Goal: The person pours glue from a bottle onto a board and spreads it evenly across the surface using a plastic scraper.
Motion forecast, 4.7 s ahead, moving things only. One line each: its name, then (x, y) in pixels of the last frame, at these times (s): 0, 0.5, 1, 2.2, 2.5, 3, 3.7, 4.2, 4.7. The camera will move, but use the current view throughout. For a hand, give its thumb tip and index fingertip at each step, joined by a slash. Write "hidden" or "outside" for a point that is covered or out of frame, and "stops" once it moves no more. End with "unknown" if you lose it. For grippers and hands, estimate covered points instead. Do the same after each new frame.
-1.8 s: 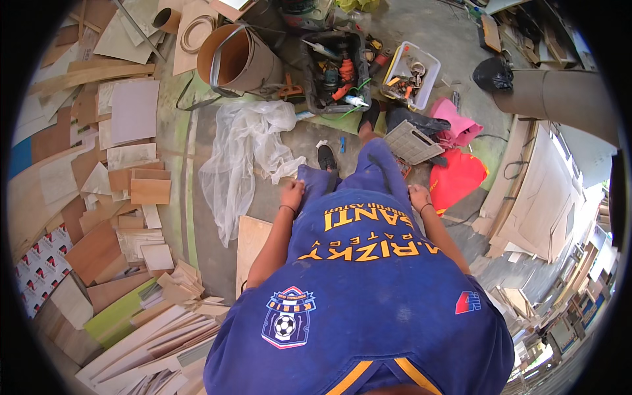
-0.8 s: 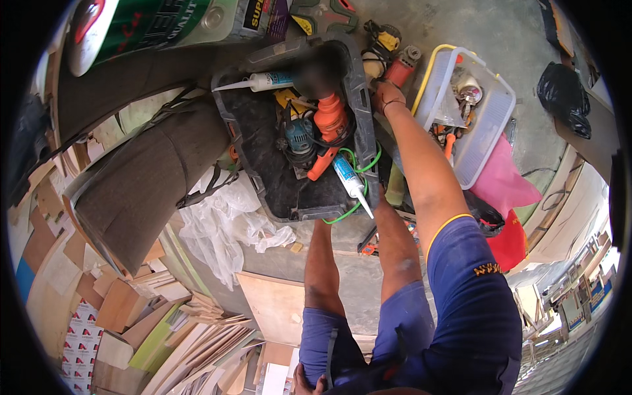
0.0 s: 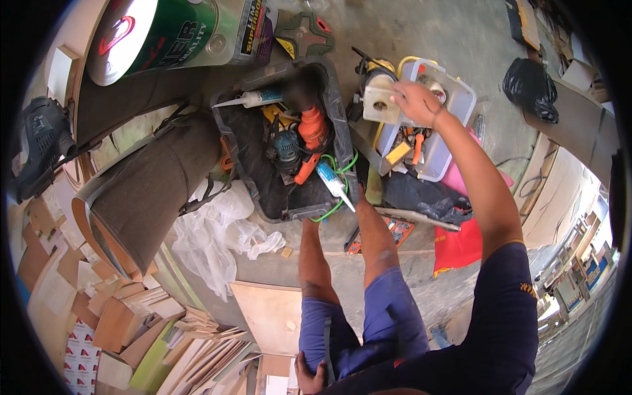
yellow and black trim router: (380, 89) (316, 273) (288, 299) (285, 316) (266, 317) (279, 305) (296, 288) (364, 314) (417, 323)
thin metal tool: hidden hidden hidden (294, 128) (366, 215) (387, 336) (326, 337) (298, 334) (346, 340)
right hand: (393, 99)/(393, 92) (344, 311)/(339, 305) (286, 118)/(285, 116) (294, 165)/(291, 161) (366, 262)/(367, 255) (382, 340)/(380, 338) (280, 323)/(279, 320) (287, 335)/(282, 333) (331, 333)/(330, 331)

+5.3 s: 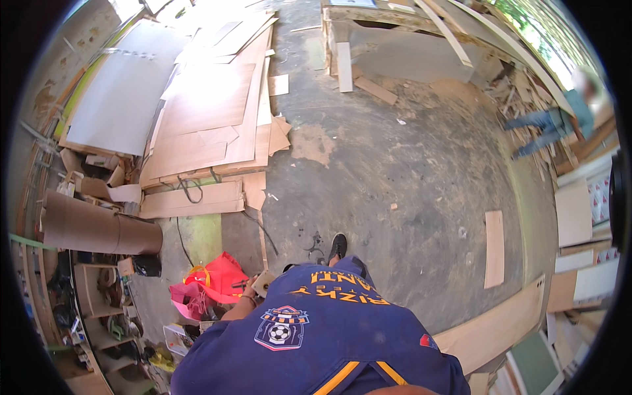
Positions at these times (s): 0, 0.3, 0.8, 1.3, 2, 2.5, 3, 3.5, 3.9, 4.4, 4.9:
yellow and black trim router: (261, 278) (269, 235) (267, 165) (261, 111) (251, 62) (253, 35) (257, 21) outside outside outside outside
thin metal tool: (390, 288) (399, 248) (383, 154) (348, 84) (293, 16) outside (303, 1) outside outside outside outside
right hand: (376, 313)/(379, 312) (399, 237)/(402, 237) (385, 158)/(386, 159) (345, 85)/(348, 87) (296, 15)/(297, 16) outside (303, 1)/(305, 2) (315, 6)/(318, 8) outside outside outside

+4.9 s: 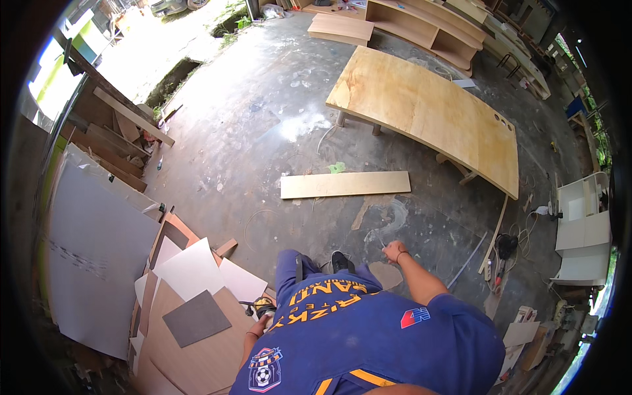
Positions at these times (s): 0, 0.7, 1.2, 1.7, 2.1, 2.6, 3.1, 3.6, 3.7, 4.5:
yellow and black trim router: (264, 309) (214, 229) (204, 155) (215, 85) (244, 44) (283, 23) (316, 14) (344, 32) (348, 38) (371, 55)
thin metal tool: (383, 246) (323, 183) (297, 103) (308, 87) (300, 86) (338, 42) (349, 44) (366, 60) (373, 64) hidden
left hand: (268, 314)/(275, 319) (211, 216)/(220, 226) (203, 142)/(211, 149) (219, 73)/(220, 82) (247, 35)/(248, 43) (286, 16)/(288, 20) (321, 9)/(319, 13) (349, 26)/(342, 29) (354, 31)/(347, 35) (363, 42)/(367, 43)
right hand: (382, 250)/(386, 254) (321, 176)/(325, 184) (299, 103)/(301, 107) (306, 85)/(308, 90) (298, 85)/(300, 91) (336, 43)/(334, 46) (351, 43)/(348, 45) (363, 58)/(361, 61) (368, 62)/(366, 65) (371, 47)/(371, 50)

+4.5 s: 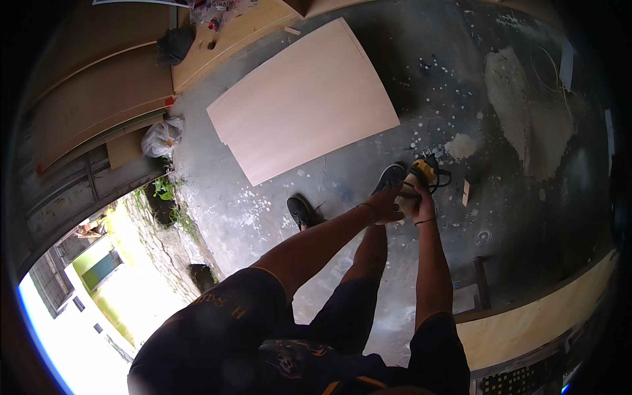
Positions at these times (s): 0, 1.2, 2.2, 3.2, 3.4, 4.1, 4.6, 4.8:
large wood-grain laminate sheet: (304, 105) (308, 115) (302, 143) (289, 166) (287, 168) (288, 161) (293, 153) (292, 154)
pale plywood board: hidden (307, 116) (304, 141) (242, 197) stops
left hand: (400, 215)/(400, 181) (235, 144)/(240, 150) (231, 152)/(234, 158) (252, 152)/(243, 150) (249, 155)/(241, 152) (248, 164)/(247, 167) (229, 143)/(225, 141) (227, 147)/(224, 145)
right hand: (417, 185)/(412, 174) (393, 97)/(402, 97) (384, 109)/(398, 90) (347, 101)/(328, 69) (347, 100)/(330, 67) (375, 87)/(376, 56) (400, 64)/(426, 53) (400, 66)/(429, 60)

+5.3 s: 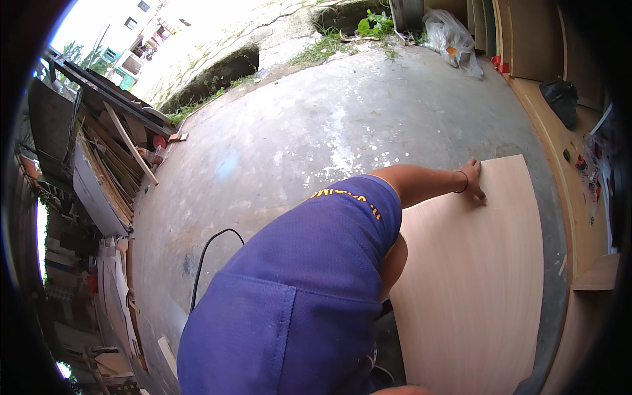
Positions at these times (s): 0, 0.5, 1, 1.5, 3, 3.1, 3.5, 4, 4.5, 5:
large wood-grain laminate sheet: (459, 291) (482, 286) (487, 300) (480, 284) (462, 292) (462, 292) (462, 292) (464, 302) (475, 315) (501, 311)
narrow wood-grain laminate strip: hidden hidden hidden (519, 244) (552, 275) (546, 272) (513, 280) (552, 346) (546, 385) hidden
narrow wood-grain laminate strip: (505, 171) (505, 171) (505, 171) (505, 171) (478, 273) (475, 268) (490, 268) (541, 346) (537, 383) hidden
left hand: (482, 202)/(477, 163) (478, 187)/(473, 158) (479, 175)/(477, 149) (467, 182)/(455, 162) (479, 153)/(481, 160) (480, 153)/(482, 159) (504, 154)/(508, 160) (400, 216)/(390, 195) (418, 196)/(403, 198) (442, 183)/(430, 172)
right hand: (514, 383)/(509, 390) (522, 359)/(526, 372) (527, 327)/(549, 323) (536, 273)/(544, 272) (573, 319)/(570, 317) (564, 317)/(561, 315) (519, 314)/(526, 308) (540, 383)/(548, 375) unknown

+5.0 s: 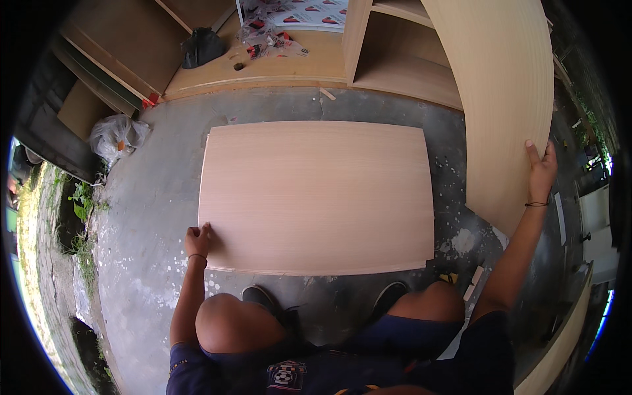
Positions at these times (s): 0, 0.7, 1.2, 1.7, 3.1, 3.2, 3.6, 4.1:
large wood-grain laminate sheet: (318, 196) (310, 210) (312, 221) (300, 69) (446, 115) stops
narrow wood-grain laminate strip: (506, 99) (484, 126) (508, 124) (568, 114) (538, 128) (548, 166) (593, 277) hidden
narrow wood-grain laminate strip: (504, 104) (485, 128) (505, 125) (562, 116) (509, 146) (513, 185) (581, 303) hidden
left hand: (208, 224)/(199, 230) (273, 275)/(279, 253) (256, 242)/(259, 233) outside (397, 295)/(357, 268) (501, 308)/(426, 290) (587, 318)/(560, 318) unknown
right hand: (529, 140)/(532, 137) (512, 153)/(519, 148) (533, 147)/(543, 143) (585, 141)/(596, 145) (579, 217)/(579, 211) (584, 246)/(585, 240) unknown

